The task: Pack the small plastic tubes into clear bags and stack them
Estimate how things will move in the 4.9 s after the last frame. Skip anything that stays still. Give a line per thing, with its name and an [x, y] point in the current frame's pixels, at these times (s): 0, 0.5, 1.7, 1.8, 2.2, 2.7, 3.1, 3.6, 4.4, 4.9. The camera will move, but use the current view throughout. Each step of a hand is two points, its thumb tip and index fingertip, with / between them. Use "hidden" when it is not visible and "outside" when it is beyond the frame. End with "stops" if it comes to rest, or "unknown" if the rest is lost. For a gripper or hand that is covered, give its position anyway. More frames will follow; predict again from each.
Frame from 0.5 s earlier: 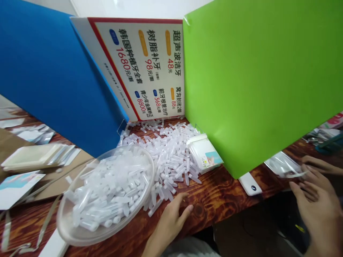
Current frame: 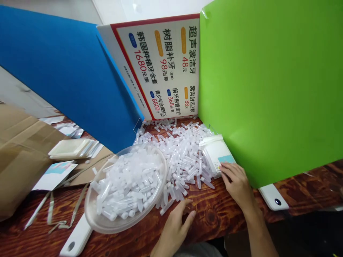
clear bag with printed card: [220, 156] [181, 200] [185, 239] [183, 234] [175, 233] outside outside [168, 244] [313, 189] hidden
left hand: [193, 212]/[193, 202] [180, 195]/[183, 196] [184, 221]/[191, 218] [180, 217]/[188, 214] [169, 219]/[179, 213] [137, 251]/[155, 232] outside/[144, 239] [160, 231]/[170, 217] [190, 205]/[195, 202] [172, 219]/[175, 217]
right hand: [223, 172]/[218, 167] [199, 199]/[196, 193] [190, 194]/[190, 199] [193, 187]/[192, 185] [196, 192]/[195, 191] [141, 202]/[144, 201] [139, 199]/[132, 201] [173, 217]/[174, 220] outside [228, 173]/[221, 168]

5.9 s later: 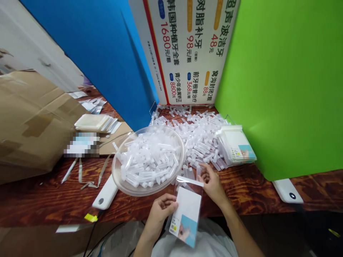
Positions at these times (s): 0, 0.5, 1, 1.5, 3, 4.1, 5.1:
clear bag with printed card: [186, 214] [189, 224] [173, 225] [147, 237] [326, 236] hidden hidden
clear bag with printed card: [238, 145] [238, 145] [238, 145] [238, 145] [238, 145] [201, 182] [189, 203]
left hand: [179, 203]/[177, 202] [184, 213]/[186, 204] [168, 213]/[173, 204] [129, 233]/[145, 216] [216, 184]/[217, 178] [192, 175]/[192, 173] [181, 198]/[180, 193]
right hand: [198, 176]/[197, 167] [194, 194]/[191, 195] [190, 194]/[185, 195] [157, 180]/[156, 179] outside [211, 194]/[204, 193] [204, 173]/[198, 170]

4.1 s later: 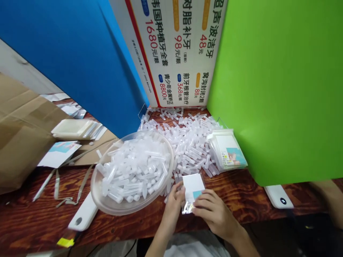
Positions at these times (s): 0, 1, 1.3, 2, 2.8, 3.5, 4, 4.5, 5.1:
clear bag with printed card: [192, 193] [178, 218] [177, 228] [159, 252] outside outside outside [267, 254] outside
left hand: [182, 186]/[183, 182] [169, 214]/[169, 206] [171, 214]/[174, 207] [161, 228]/[174, 222] outside/[129, 246] outside/[98, 240] [123, 234]/[128, 230] [199, 222]/[199, 196] [184, 212]/[187, 206]
right hand: [202, 208]/[193, 208] [195, 182]/[190, 179] [197, 196]/[193, 197] [178, 220]/[171, 217] [104, 248]/[108, 244] [111, 199]/[116, 188] [135, 217]/[142, 214] [273, 230]/[277, 232] [242, 176]/[241, 170]

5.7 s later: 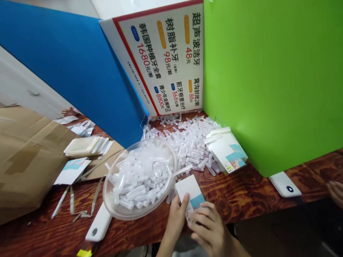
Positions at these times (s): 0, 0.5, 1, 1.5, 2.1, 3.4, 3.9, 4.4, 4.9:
clear bag with printed card: [190, 196] [175, 235] [178, 240] [164, 238] [159, 238] [141, 256] [211, 237] [330, 154] hidden
left hand: [187, 195]/[189, 196] [174, 228]/[177, 230] [179, 232]/[187, 217] [162, 228]/[170, 213] [158, 227]/[168, 211] [138, 243]/[152, 218] [203, 229]/[210, 215] [193, 211]/[202, 210] [189, 205]/[191, 207]
right hand: [199, 222]/[192, 219] [196, 195]/[192, 196] [183, 211]/[185, 213] [187, 193]/[184, 188] [191, 187]/[185, 182] [143, 198]/[143, 192] [225, 216]/[220, 210] outside [233, 169]/[225, 165]

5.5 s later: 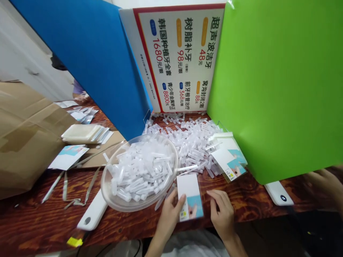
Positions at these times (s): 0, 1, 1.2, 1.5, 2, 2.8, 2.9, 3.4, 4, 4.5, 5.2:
clear bag with printed card: [190, 196] [181, 228] [184, 235] [174, 240] [157, 239] [151, 241] [148, 244] [120, 231] [168, 217] [227, 226] [342, 163]
left hand: [187, 195]/[188, 193] [179, 226]/[180, 224] [183, 229]/[181, 226] [174, 231]/[177, 222] [157, 229]/[163, 216] [156, 234]/[166, 220] [147, 243]/[162, 223] [123, 245]/[145, 207] [172, 235]/[175, 202] [205, 215]/[208, 207] [188, 197]/[191, 194]
right hand: [212, 198]/[204, 193] [193, 196]/[188, 200] [195, 198]/[191, 192] [177, 201]/[178, 204] [172, 202]/[165, 200] [170, 204]/[171, 203] [165, 201]/[165, 205] [159, 182]/[158, 182] [186, 188]/[190, 179] [234, 208]/[233, 210] [249, 182]/[245, 174]

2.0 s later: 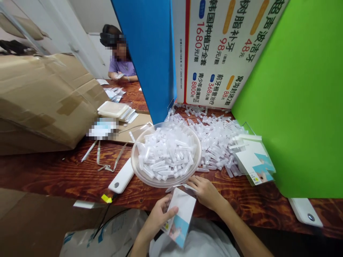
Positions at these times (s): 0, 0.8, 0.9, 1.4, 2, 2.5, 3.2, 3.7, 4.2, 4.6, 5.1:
clear bag with printed card: [180, 216] [178, 216] [177, 218] [152, 199] [195, 200] [256, 224] outside hidden hidden hidden hidden
clear bag with printed card: [254, 163] [254, 163] [254, 163] [254, 163] [254, 163] [254, 163] [254, 163] [213, 187] [188, 207] [195, 210] [182, 211]
left hand: [179, 208]/[181, 199] [179, 211]/[185, 203] [173, 216]/[182, 204] [152, 212]/[167, 186] [196, 216]/[196, 189] [227, 208]/[227, 202] [209, 188]/[209, 186] [210, 181]/[213, 184] [191, 200]/[190, 197] [198, 202]/[198, 200] [185, 200]/[187, 193]
right hand: [189, 188]/[183, 185] [194, 190]/[193, 189] [192, 186]/[190, 189] [180, 167]/[179, 167] [210, 179]/[212, 172] [259, 210]/[254, 211] [278, 189]/[275, 180] [227, 206]/[222, 201] [205, 176]/[201, 174] [214, 188]/[211, 184] [193, 181]/[192, 180]

